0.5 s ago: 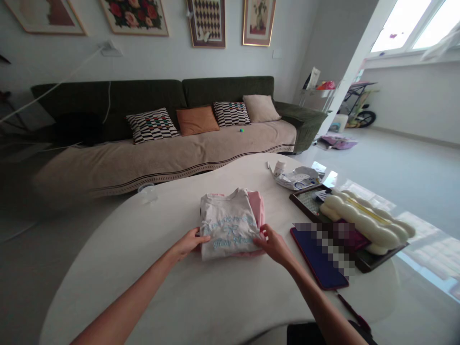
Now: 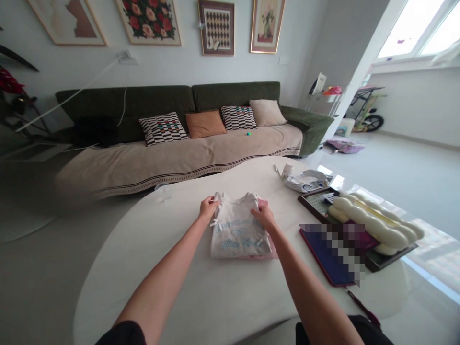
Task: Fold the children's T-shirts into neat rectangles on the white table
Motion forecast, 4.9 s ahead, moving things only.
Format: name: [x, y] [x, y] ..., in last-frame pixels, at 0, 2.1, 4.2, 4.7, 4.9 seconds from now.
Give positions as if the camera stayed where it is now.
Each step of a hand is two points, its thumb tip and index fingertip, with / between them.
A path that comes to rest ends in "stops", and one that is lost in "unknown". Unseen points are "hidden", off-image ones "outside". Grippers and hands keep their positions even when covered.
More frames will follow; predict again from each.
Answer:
white T-shirt with cartoon print: hidden [114, 291] [165, 263] [142, 197] [125, 217]
white jersey with navy trim and number 7: hidden outside [121, 319] [111, 319] [104, 319]
folded pink garment: [267, 244] outside outside stops
left hand: [221, 201]/[219, 200] outside [148, 260]/[152, 252] [112, 152]/[105, 156] [100, 153]/[92, 158]
right hand: [253, 209]/[254, 213] [140, 304]/[143, 299] [164, 276]/[168, 264] unknown

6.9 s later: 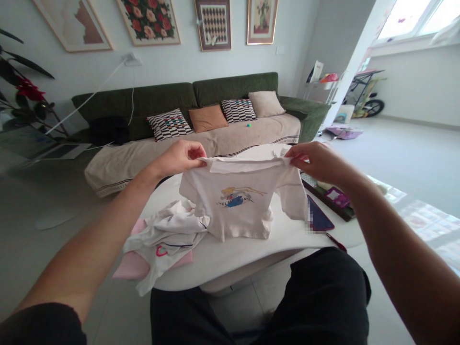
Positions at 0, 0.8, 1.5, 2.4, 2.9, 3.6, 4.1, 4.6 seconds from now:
white T-shirt with cartoon print: [241, 196] [257, 211] [248, 249] [256, 251] [253, 228] [250, 211] [253, 216] [254, 213]
left hand: [209, 166]/[206, 163] [234, 218]/[244, 222] [247, 270]/[252, 258] [197, 252]/[206, 246] unknown
right hand: [294, 162]/[285, 164] [282, 169]/[274, 168] [246, 275]/[247, 263] [313, 247]/[312, 232] unknown

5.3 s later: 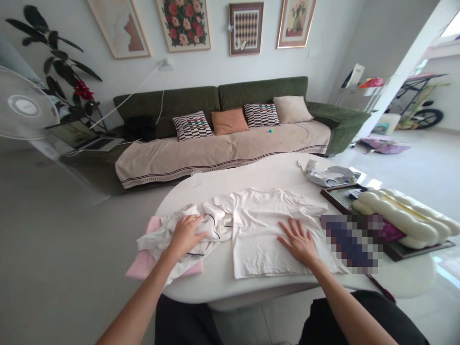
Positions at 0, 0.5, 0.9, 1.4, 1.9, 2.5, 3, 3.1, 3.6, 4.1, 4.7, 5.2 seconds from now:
white jersey with navy trim and number 7: [195, 230] [183, 226] [131, 291] [166, 315] [118, 238] [172, 249] [170, 232] stops
left hand: [206, 230]/[207, 219] [162, 213]/[158, 223] [149, 230]/[152, 233] unknown
right hand: [280, 238]/[281, 223] [230, 245]/[232, 215] [195, 304]/[183, 298] outside/[163, 328] [180, 290]/[160, 264] [267, 274]/[260, 265] [288, 269]/[288, 250] [290, 265]/[288, 248] [284, 191]/[287, 191] [283, 185]/[286, 184] [256, 213]/[257, 202] [252, 243]/[257, 228]

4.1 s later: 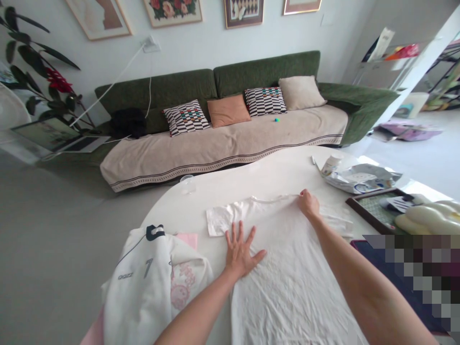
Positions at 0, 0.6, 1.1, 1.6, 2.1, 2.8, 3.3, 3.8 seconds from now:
white T-shirt with cartoon print: [284, 268] [290, 276] [301, 291] [285, 282] [284, 274] [281, 265] [285, 279] [299, 274]
right hand: [297, 194]/[300, 192] [262, 234]/[264, 219] [258, 289]/[264, 262] [251, 330]/[253, 294] [249, 330]/[249, 294] outside/[220, 315] outside/[229, 343] [299, 335]/[280, 313]

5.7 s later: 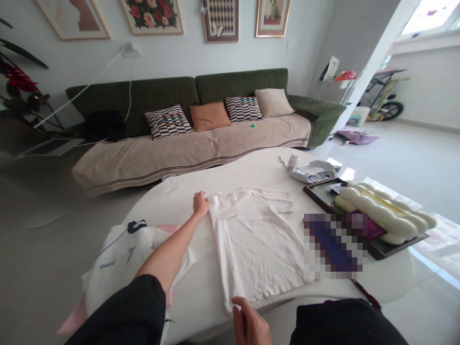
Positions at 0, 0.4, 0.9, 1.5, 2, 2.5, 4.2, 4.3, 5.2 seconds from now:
white T-shirt with cartoon print: [255, 244] [257, 244] [257, 244] [257, 244] [257, 244] [257, 244] [265, 246] [266, 246] [248, 250]
left hand: [207, 199]/[207, 194] [233, 213]/[230, 202] stops
right hand: [234, 309]/[229, 305] [224, 300]/[221, 272] unknown

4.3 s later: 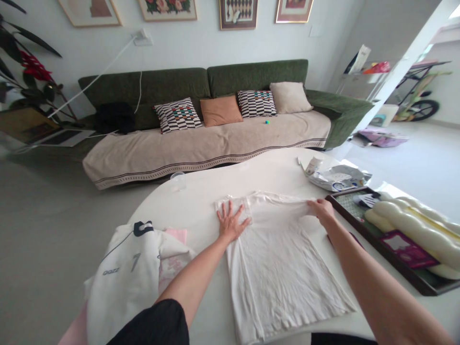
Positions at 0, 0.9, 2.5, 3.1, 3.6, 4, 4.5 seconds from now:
white T-shirt with cartoon print: [282, 261] [263, 265] [261, 265] [261, 264] [261, 263] [260, 263] [256, 263]
left hand: [250, 220]/[243, 206] [242, 221]/[242, 209] [238, 205]/[238, 204] [236, 208]/[239, 199] [238, 209]/[238, 198] [252, 221]/[249, 208] [249, 220]/[249, 207]
right hand: [307, 201]/[309, 204] [242, 221]/[240, 213] [288, 305]/[278, 290] [290, 304]/[279, 291] [289, 303]/[279, 292] [289, 301]/[279, 291] [286, 285]/[280, 287]

